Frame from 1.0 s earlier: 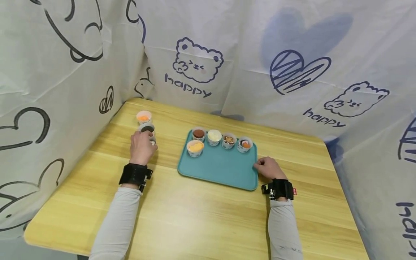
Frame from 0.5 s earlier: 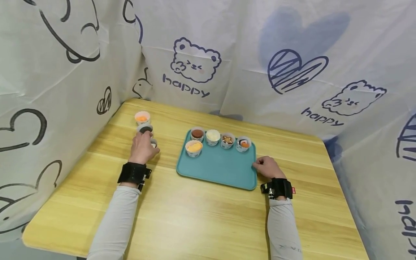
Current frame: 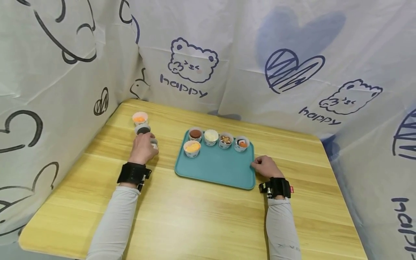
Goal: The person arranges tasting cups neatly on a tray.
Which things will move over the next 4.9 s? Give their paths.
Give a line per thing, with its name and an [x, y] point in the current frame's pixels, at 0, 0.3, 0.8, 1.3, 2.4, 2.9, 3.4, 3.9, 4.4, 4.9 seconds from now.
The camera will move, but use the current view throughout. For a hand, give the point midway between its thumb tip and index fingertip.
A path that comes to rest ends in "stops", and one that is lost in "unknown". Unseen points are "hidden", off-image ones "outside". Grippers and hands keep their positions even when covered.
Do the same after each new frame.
tasting cup with white and orange square sushi: [152, 144] [156, 142] [168, 135] [191, 134] [215, 149] [213, 149] stops
left hand: [152, 145] [156, 142] [170, 135] [193, 134] [215, 150] [213, 149] [212, 141] [167, 129] [148, 129] [149, 131]

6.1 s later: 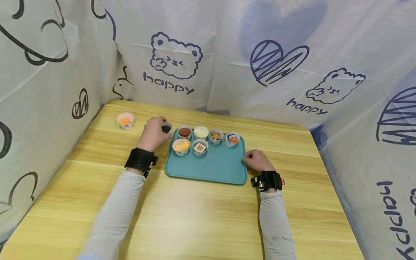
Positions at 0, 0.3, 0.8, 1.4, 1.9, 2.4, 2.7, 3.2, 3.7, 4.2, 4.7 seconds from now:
tasting cup with black cookie: [165, 129] [183, 128] [213, 135] [219, 146] [217, 148] stops
left hand: [167, 128] [186, 127] [214, 134] [222, 144] [219, 147] [218, 145] [204, 134] [164, 123] [141, 121] [131, 117] [131, 120]

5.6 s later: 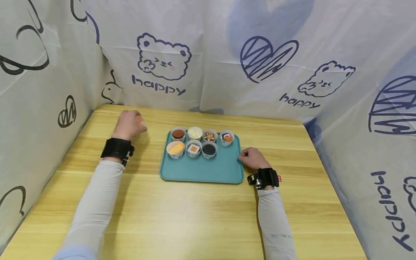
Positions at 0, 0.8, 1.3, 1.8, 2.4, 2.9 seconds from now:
tasting cup with bright orange food: [138, 122] [175, 121] [199, 127] [223, 137] [231, 150] [231, 151]
left hand: [141, 123] [177, 122] [201, 128] [225, 136] [231, 149] [232, 148]

